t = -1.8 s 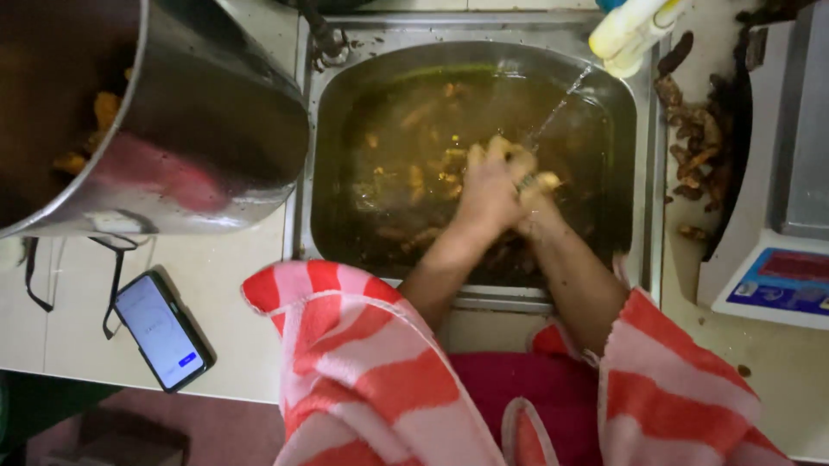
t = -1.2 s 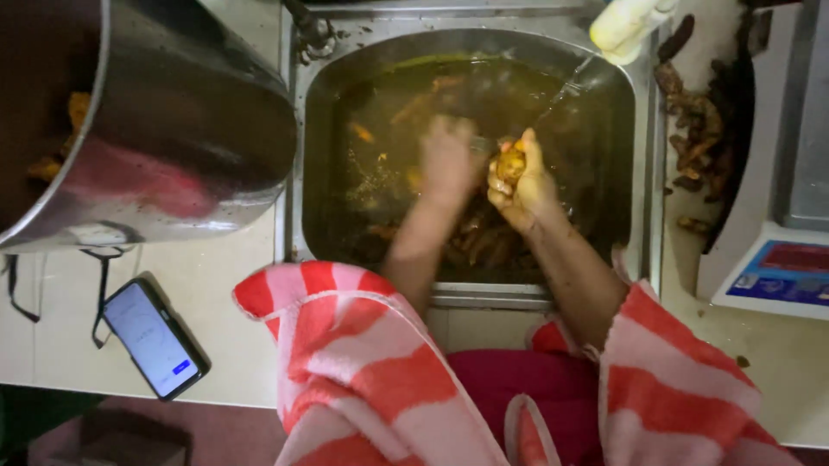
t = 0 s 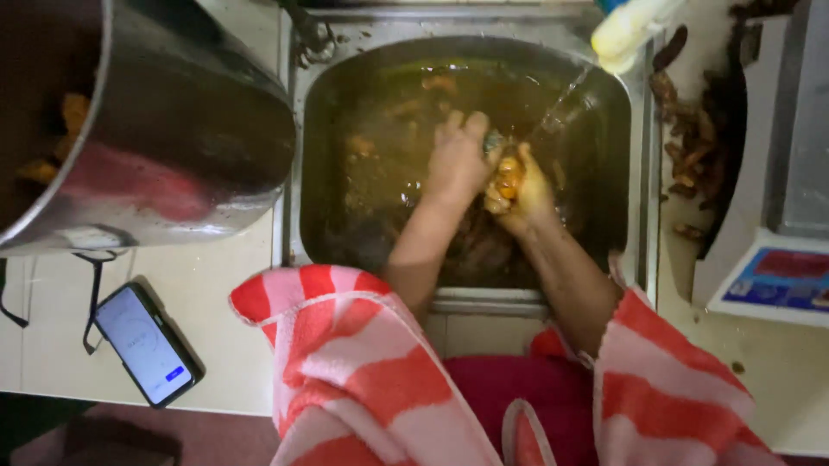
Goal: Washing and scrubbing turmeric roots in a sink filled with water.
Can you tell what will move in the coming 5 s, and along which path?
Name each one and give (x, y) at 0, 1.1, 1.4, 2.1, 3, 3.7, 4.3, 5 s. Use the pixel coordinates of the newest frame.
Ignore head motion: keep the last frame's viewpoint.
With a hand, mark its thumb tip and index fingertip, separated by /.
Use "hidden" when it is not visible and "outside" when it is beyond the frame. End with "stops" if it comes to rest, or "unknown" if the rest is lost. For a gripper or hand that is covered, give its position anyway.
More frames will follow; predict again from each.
orange turmeric root: (508, 177) (510, 174) (508, 152) (509, 162) hidden (517, 155) (507, 153) (492, 168)
steel wool scrubber: (492, 142) (504, 157) (501, 151) (493, 134) (510, 157) (489, 138) (487, 136) (431, 153)
left hand: (496, 150)/(484, 130) (490, 161)/(491, 142) (427, 155)/(401, 129) (495, 142)/(483, 119) (506, 170)/(502, 146) (501, 146)/(488, 124) (492, 133)/(481, 117) (440, 162)/(420, 139)
right hand: (521, 132)/(500, 166) (530, 145)/(506, 163) (524, 127)/(502, 138) (515, 142)/(504, 139) (526, 138)/(502, 146) (541, 125)/(515, 137) (517, 133)/(500, 140) (504, 140)/(491, 146)

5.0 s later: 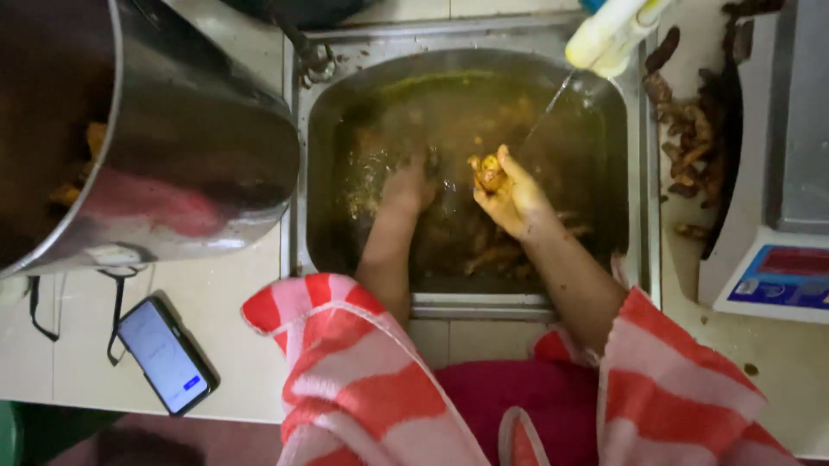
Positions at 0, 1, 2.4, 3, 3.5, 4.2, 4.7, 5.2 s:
orange turmeric root: (490, 173) (502, 165) (495, 172) (501, 173) (493, 174) (502, 181) (500, 177) (511, 176)
steel wool scrubber: (431, 160) (493, 174) (471, 183) (474, 180) (474, 182) (486, 175) (482, 169) (454, 164)
left hand: (440, 169)/(420, 147) (486, 183)/(493, 163) (494, 178)/(485, 162) (489, 175)/(471, 153) (492, 183)/(482, 170) (489, 181)/(493, 162) (483, 178)/(485, 160) (471, 161)/(468, 157)
right hand: (500, 145)/(488, 152) (506, 146)/(500, 167) (511, 144)/(501, 154) (513, 140)/(508, 154) (505, 146)/(497, 162) (500, 152)/(497, 163) (507, 153)/(505, 162) (533, 130)/(501, 161)

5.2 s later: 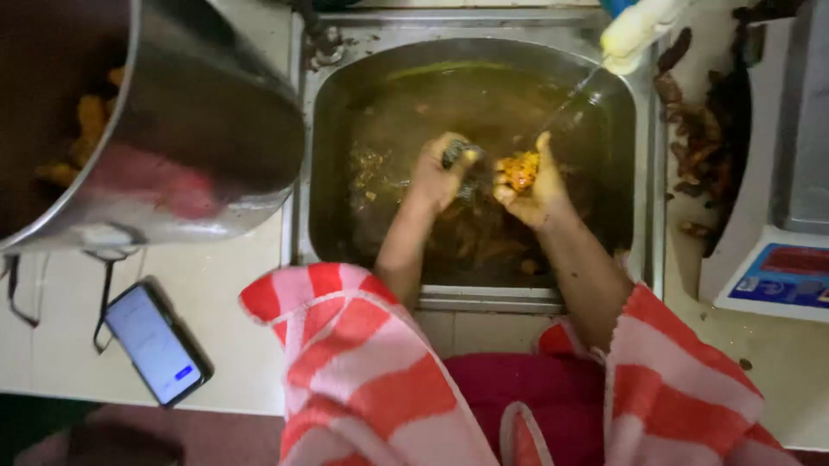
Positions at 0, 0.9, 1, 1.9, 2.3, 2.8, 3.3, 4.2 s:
orange turmeric root: (518, 171) (515, 167) (515, 186) (512, 183) (506, 192) stops
steel wool scrubber: (460, 157) (495, 163) (509, 177) (485, 184) (480, 199) (481, 206) (484, 203) (485, 197)
left hand: (478, 155)/(475, 150) (493, 169)/(501, 153) (495, 181)/(504, 167) (504, 192)/(497, 180) (496, 207)/(496, 186) (492, 214)/(487, 198) (498, 208)/(497, 200) (501, 184)/(496, 179)
right hand: (543, 126)/(509, 155) (549, 133)/(506, 153) (529, 131)/(506, 155) (514, 138)/(511, 164) (509, 161)/(505, 174) (502, 160)/(498, 179) (498, 174)/(497, 180) (501, 151)/(498, 168)

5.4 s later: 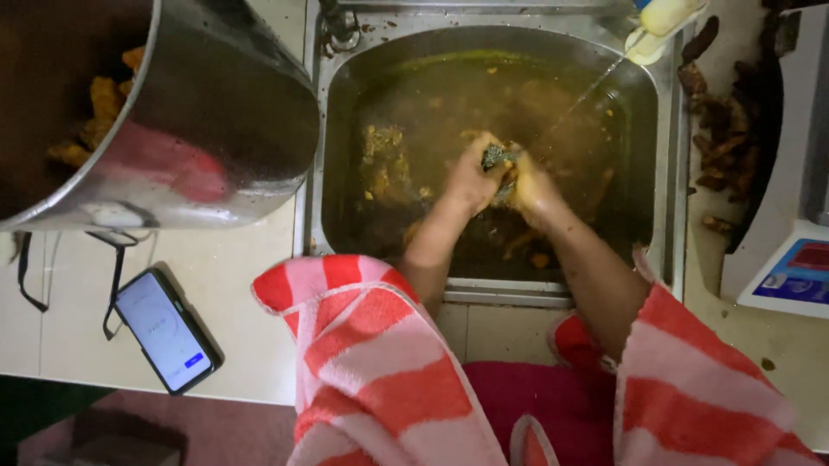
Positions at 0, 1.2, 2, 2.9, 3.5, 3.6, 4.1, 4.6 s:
steel wool scrubber: (497, 166) (483, 167) (460, 150) (476, 154) (502, 165) (504, 159) (493, 157) (502, 166)
left hand: (511, 161)/(505, 150) (497, 160)/(488, 142) (471, 169)/(454, 144) (486, 157)/(485, 144) (510, 172)/(509, 156) (506, 168)/(506, 148) (493, 160)/(497, 144) (510, 175)/(515, 164)

